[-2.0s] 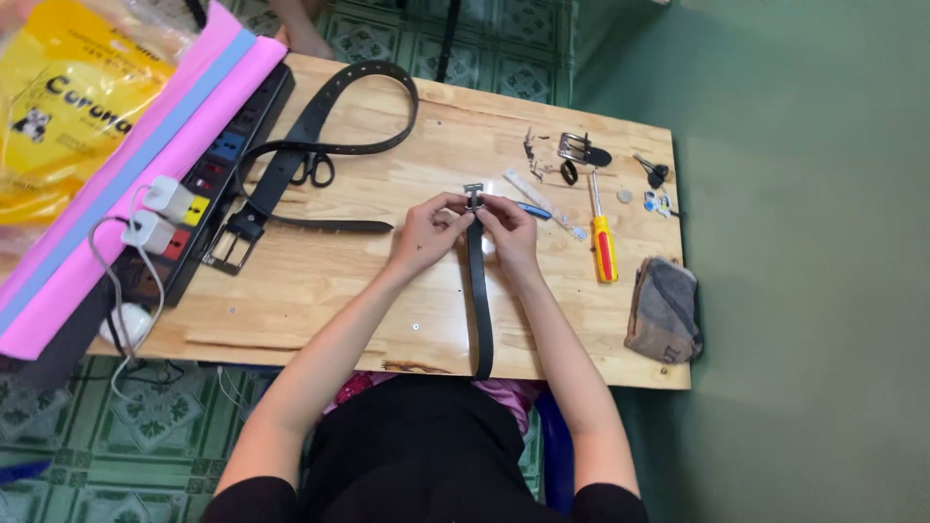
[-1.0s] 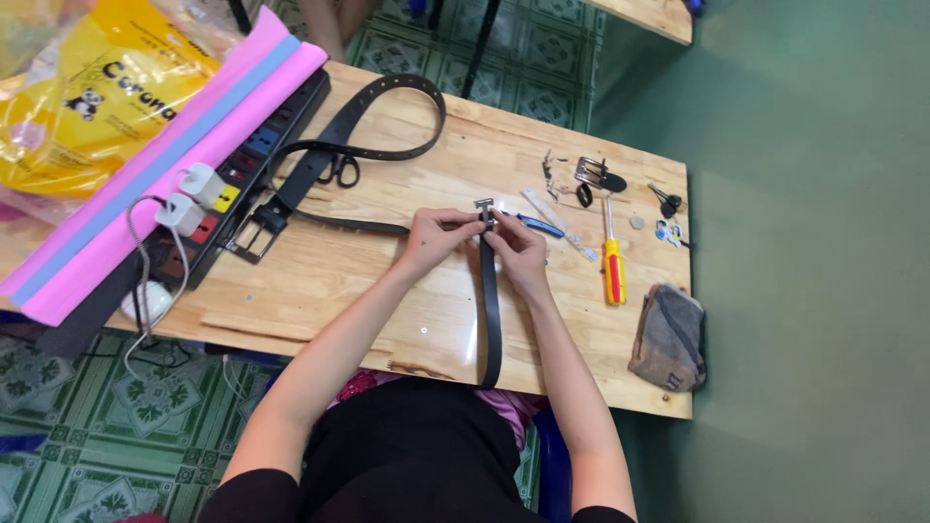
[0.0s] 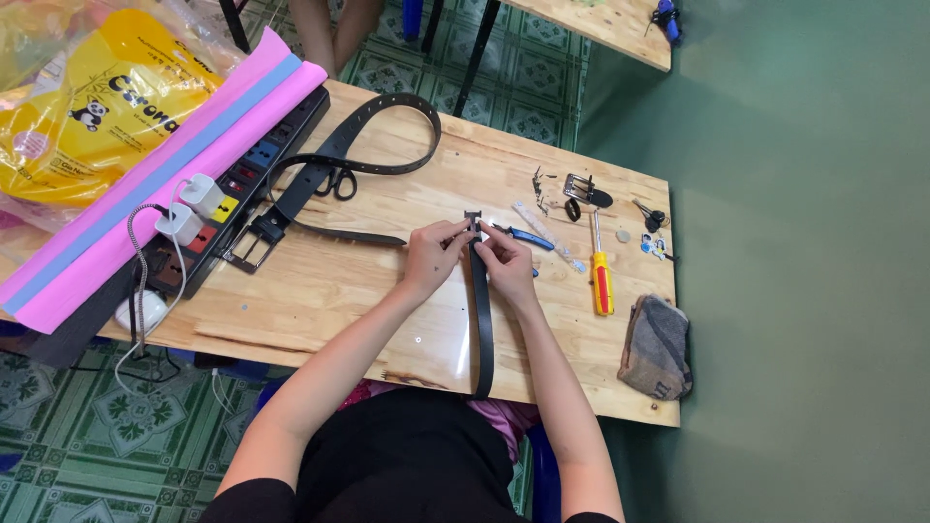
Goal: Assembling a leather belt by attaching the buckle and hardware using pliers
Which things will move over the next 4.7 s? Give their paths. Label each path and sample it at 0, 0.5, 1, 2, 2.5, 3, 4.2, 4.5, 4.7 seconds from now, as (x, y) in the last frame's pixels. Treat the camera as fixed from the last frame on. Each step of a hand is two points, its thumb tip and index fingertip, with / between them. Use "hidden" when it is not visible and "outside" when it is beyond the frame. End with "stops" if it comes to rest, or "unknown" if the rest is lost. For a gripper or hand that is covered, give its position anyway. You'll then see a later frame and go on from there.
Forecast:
narrow black leather belt strap: (482, 311) (483, 310) (473, 307) (467, 314) (473, 318) (460, 315) (450, 313) stops
small silver belt buckle: (474, 221) (476, 218) (460, 210) (474, 214) (478, 213) (478, 215) (484, 226) (487, 230) (491, 231)
right hand: (476, 244)/(483, 221) (479, 244)/(484, 220) (477, 252)/(474, 226) (464, 258)/(473, 234) (474, 256)/(483, 234) (479, 247)/(482, 228) stops

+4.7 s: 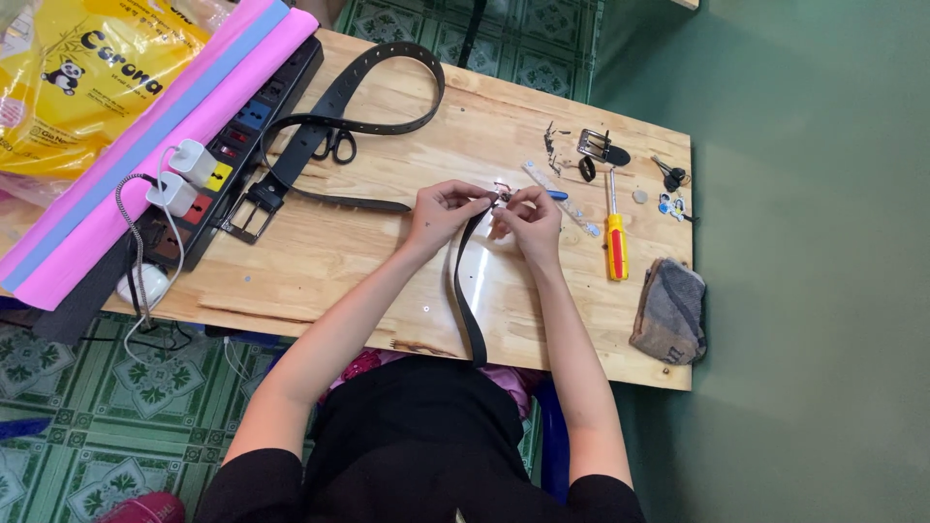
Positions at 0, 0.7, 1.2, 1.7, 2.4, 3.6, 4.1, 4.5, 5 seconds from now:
narrow black leather belt strap: (456, 282) (451, 286) (462, 284) (468, 282) (476, 278) (496, 280) (479, 277) (458, 279) (462, 280)
small silver belt buckle: (501, 195) (499, 210) (499, 210) (498, 207) (505, 202) (503, 201) (520, 190) (514, 192) (506, 188)
right hand: (489, 212)/(506, 196) (492, 227)/(498, 196) (485, 221)/(501, 202) (490, 216)/(502, 192) (498, 208)/(504, 189) (500, 210)/(503, 184) (518, 196)/(525, 182) (515, 196)/(518, 181) (503, 205)/(512, 178)

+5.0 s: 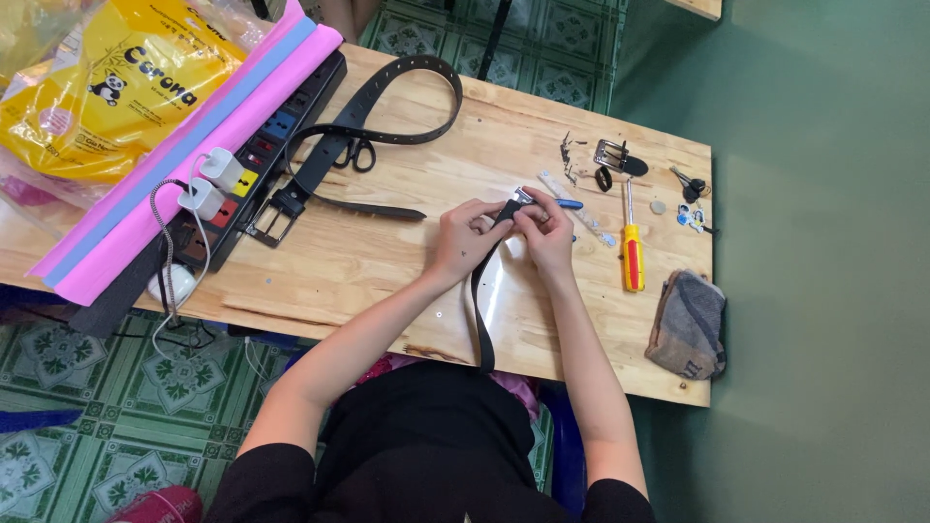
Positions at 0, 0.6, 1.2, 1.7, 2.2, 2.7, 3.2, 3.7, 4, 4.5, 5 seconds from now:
narrow black leather belt strap: (475, 288) (483, 288) (496, 284) (498, 283) (489, 287) (462, 239) (345, 198) (377, 285) (392, 327) (375, 326) (332, 284)
small silver belt buckle: (520, 198) (520, 198) (508, 186) (506, 185) (516, 190) (438, 90) (470, 109) (502, 127) (522, 139) (504, 209) (513, 183)
blue-handled pliers: (565, 203) (565, 203) (539, 210) (538, 211) (540, 213) (544, 204) stops
left hand: (508, 220)/(503, 202) (505, 216)/(506, 207) (498, 205)/(502, 197) (497, 206)/(505, 196) (507, 210)/(511, 195) (428, 110)/(442, 88) unknown
right hand: (517, 214)/(527, 187) (514, 217)/(521, 187) (539, 224)/(546, 215) (537, 226)/(543, 214) (543, 212)/(539, 203) (453, 267)/(455, 242) (517, 355)/(522, 348) (532, 498)/(537, 495) (522, 292)/(512, 274) (503, 223)/(499, 219) (515, 200)/(511, 217)

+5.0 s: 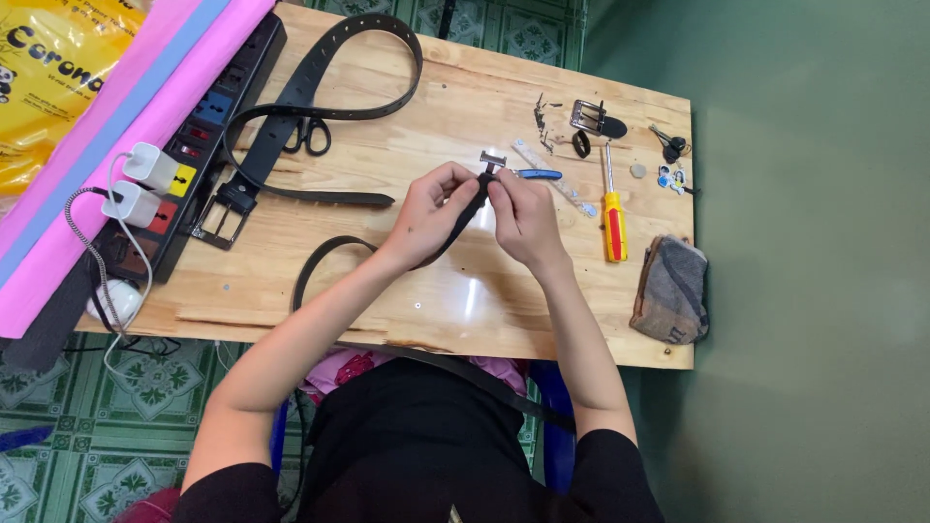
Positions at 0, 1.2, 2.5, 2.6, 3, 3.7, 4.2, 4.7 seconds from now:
narrow black leather belt strap: (301, 291) (417, 311) (424, 337) (425, 334) (423, 332) (421, 337) (424, 325) (422, 313)
small silver belt buckle: (491, 163) (470, 161) (480, 180) (480, 178) (480, 180) (475, 181) (468, 171) (469, 167)
left hand: (476, 180)/(483, 183) (469, 185)/(462, 203) (471, 197)/(459, 221) (472, 197)/(461, 221) (465, 196)/(454, 219) (469, 195)/(467, 214) (461, 179)/(458, 207) (467, 184)/(466, 150)
right hand: (495, 182)/(491, 201) (472, 192)/(465, 191) (477, 199)/(474, 214) (478, 196)/(473, 210) (475, 202)/(475, 210) (467, 207)/(472, 212) (463, 200)/(459, 201) (472, 198)/(451, 192)

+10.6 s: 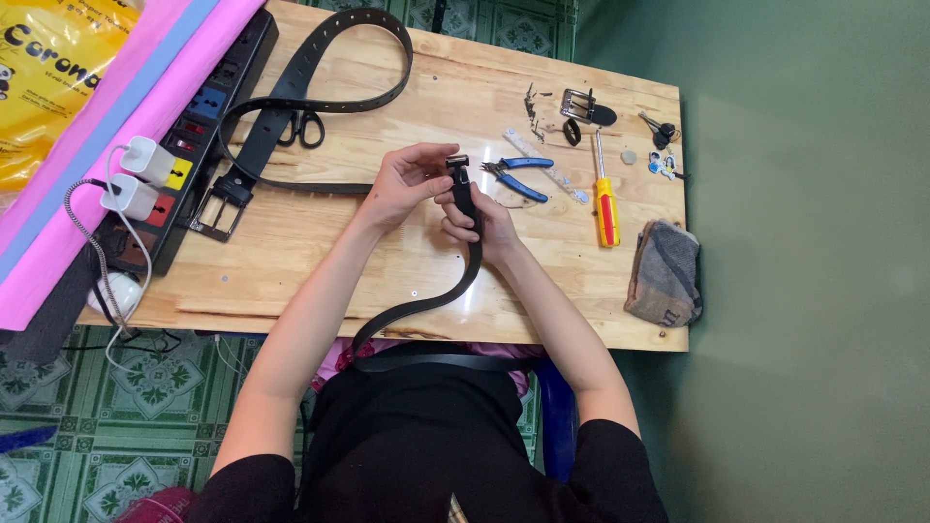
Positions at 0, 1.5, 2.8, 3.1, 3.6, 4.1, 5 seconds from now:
narrow black leather belt strap: (424, 304) (422, 301) (419, 296) (420, 294) (422, 295) (429, 287) (430, 285)
small silver belt buckle: (458, 163) (452, 149) (444, 140) (443, 139) (449, 144) (455, 159) (407, 136)
left hand: (454, 182)/(454, 147) (458, 172)/(462, 156) (445, 162)/(451, 144) (446, 162)/(450, 141) (446, 161)/(451, 143) (442, 162)/(454, 151) (417, 139)/(425, 131)
right hand: (473, 183)/(437, 195) (454, 185)/(451, 181) (449, 188)/(450, 173) (454, 184)/(446, 170) (446, 184)/(441, 169) (463, 177)/(453, 201) (466, 174)/(446, 171)

